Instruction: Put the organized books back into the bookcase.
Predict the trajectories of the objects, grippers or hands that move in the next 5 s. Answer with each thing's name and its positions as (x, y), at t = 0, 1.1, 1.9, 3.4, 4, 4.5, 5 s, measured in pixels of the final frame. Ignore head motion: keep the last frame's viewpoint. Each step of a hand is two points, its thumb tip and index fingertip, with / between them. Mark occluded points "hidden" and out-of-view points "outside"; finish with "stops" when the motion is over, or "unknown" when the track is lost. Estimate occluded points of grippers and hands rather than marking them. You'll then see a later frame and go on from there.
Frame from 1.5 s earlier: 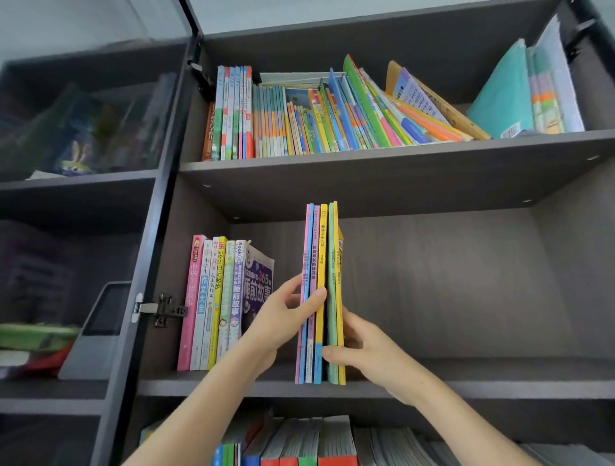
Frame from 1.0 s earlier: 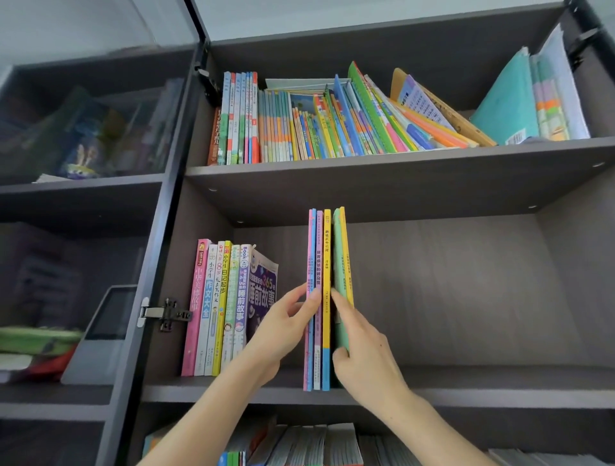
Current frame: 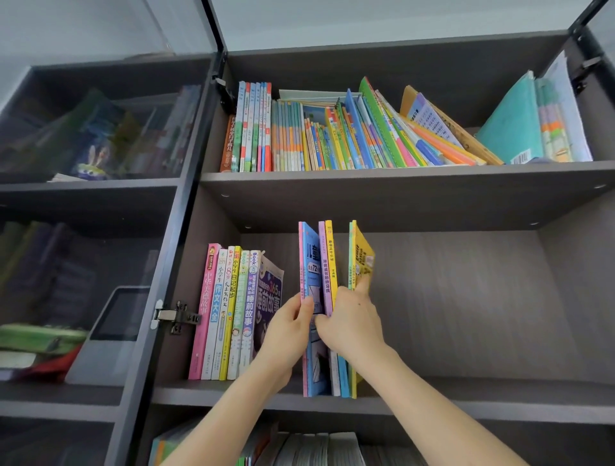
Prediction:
set of thin comic books with a girl on the yellow cover: (311, 293) (335, 344) (344, 362) (341, 276) (324, 308) (322, 304) (269, 285)
pair of purple and yellow-blue books: (330, 288) (403, 201) (406, 298) (501, 382) stops
left hand: (311, 295)/(324, 293) (321, 277)/(282, 297) (335, 339)/(293, 339) (311, 228)/(293, 211) (296, 249)/(294, 251) (306, 298)/(291, 295) (277, 298)/(261, 304)
right hand: (312, 307)/(328, 288) (433, 194)/(428, 211) (421, 298)/(429, 313) (370, 275)/(379, 259) (343, 300)/(352, 287) (333, 330)/(364, 310) (247, 370)/(258, 335)

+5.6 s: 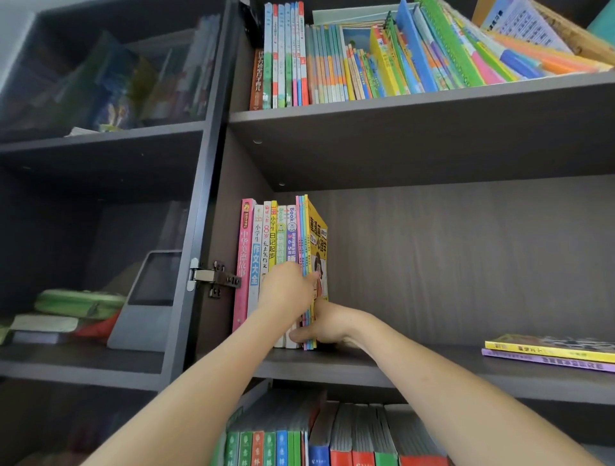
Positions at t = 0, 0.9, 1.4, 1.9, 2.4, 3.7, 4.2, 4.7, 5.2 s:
set of thin comic books with a girl on the yellow cover: (312, 264) (317, 273) (314, 264) (337, 271) (337, 265) (306, 287) (282, 261) stops
purple bedtime storybook and pale green book pair: (287, 245) (287, 245) (287, 245) (287, 245) (301, 244) (274, 158) (333, 223) (314, 252) (312, 268)
left hand: (313, 270)/(303, 288) (297, 269)/(285, 269) (292, 278)/(260, 273) (302, 286)/(272, 265) (302, 282)/(281, 266) (260, 149)/(222, 149) (321, 214)/(297, 216) (316, 262)/(293, 260) (287, 306)/(299, 288)
right hand: (286, 343)/(297, 315) (379, 297)/(389, 278) (295, 277)/(302, 267) (331, 278)/(340, 276) (336, 275)/(342, 274) (278, 312)/(275, 286) (378, 267)/(383, 276) (299, 337)/(303, 303) (284, 324)/(288, 285)

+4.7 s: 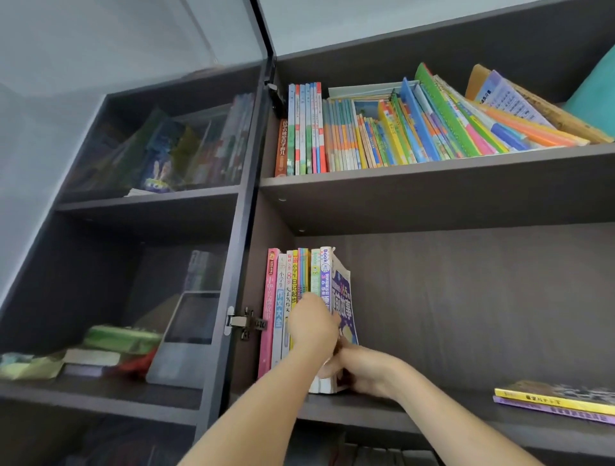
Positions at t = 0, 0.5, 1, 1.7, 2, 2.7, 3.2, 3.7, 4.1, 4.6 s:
pair of purple and yellow-blue books: (557, 401) (557, 401) (557, 401) (562, 367) (503, 290) (382, 299) (343, 312) (342, 311) (346, 308) (343, 313)
purple bedtime storybook and pale green book pair: (331, 298) (329, 311) (327, 310) (323, 303) stops
left hand: (333, 307)/(312, 305) (306, 348)/(317, 330) (349, 338)/(345, 355) (460, 369)/(460, 375) (456, 305)/(435, 295) (379, 280)/(389, 286) (340, 328)/(330, 319) (341, 336)/(334, 340) (340, 336)/(331, 337) (347, 337)/(328, 347)
right hand: (318, 378)/(320, 344) (304, 365)/(306, 327) (419, 354)/(433, 338) (612, 371)/(603, 365) (536, 270)/(546, 273) (380, 298)/(384, 295) (335, 374)/(338, 323) (334, 383)/(335, 327) (353, 358)/(341, 329) (360, 370)/(342, 326)

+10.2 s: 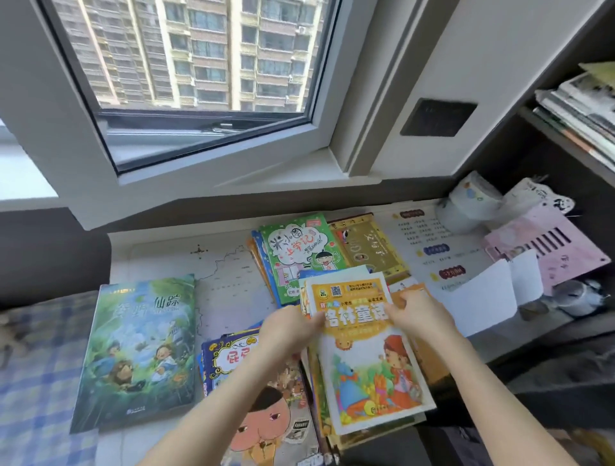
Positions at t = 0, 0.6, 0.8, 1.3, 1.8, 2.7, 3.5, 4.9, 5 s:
book stack with yellow Grimm's fairy tales cover: (366, 351) (355, 321) (355, 321) (355, 321) (355, 321) (355, 321) (355, 321) hidden hidden
set of four cartoon books with green and orange covers: (298, 255) (298, 251) (297, 252) (294, 235) (288, 239) (308, 185) hidden hidden hidden
left hand: (321, 304)/(304, 340) (279, 264)/(273, 270) (298, 259)/(291, 264) (282, 258)/(277, 234) (272, 263)/(257, 229) (295, 201)/(278, 174) unknown
right hand: (384, 299)/(397, 304) (349, 258)/(342, 258) (340, 262)/(332, 257) (320, 238)/(318, 221) (316, 251)/(304, 229) (329, 202)/(328, 169) unknown

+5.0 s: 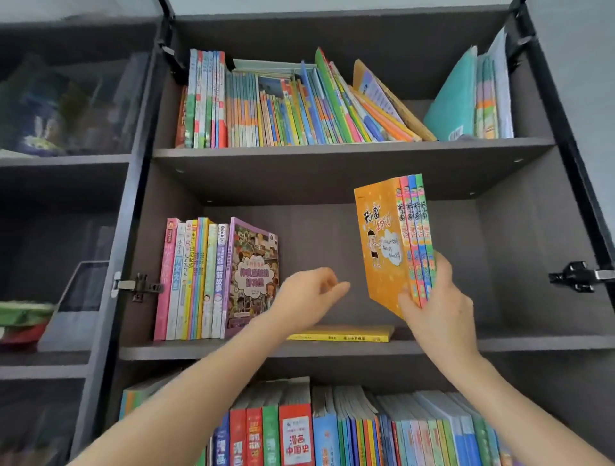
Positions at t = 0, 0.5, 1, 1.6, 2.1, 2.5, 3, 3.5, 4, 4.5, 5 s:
pair of purple and yellow-blue books: (252, 279) (252, 279) (269, 275) (267, 274) (236, 238) (211, 218) (146, 201) (158, 230) (182, 234) (231, 268) (222, 271)
purple bedtime storybook and pale green book pair: (215, 281) (215, 281) (215, 281) (215, 281) (215, 281) (215, 281) (215, 281) (225, 275) (255, 276) (272, 275) (237, 276)
set of four cartoon books with green and orange covers: (397, 245) (399, 270) (378, 273) (319, 268) (279, 283) (262, 270) (251, 279) (251, 275) (277, 261) (292, 260) (254, 263)
left hand: (351, 280)/(340, 286) (363, 339)/(343, 329) (236, 243)/(235, 262) (252, 272)/(242, 273) (234, 263)/(220, 258) (204, 237)/(186, 236) (143, 227)/(118, 227) (147, 248)/(120, 249) (169, 249)/(142, 248) (220, 275)/(207, 271) (216, 294)/(211, 292)
right hand: (393, 289)/(425, 252) (395, 295)/(420, 274) (372, 298)/(398, 277) (313, 284)/(333, 272) (273, 304)/(294, 291) (250, 292)/(264, 285) (203, 303)/(244, 291) (208, 300)/(251, 278) (244, 287)/(286, 267) (259, 289)/(300, 266) (222, 293)/(259, 267)

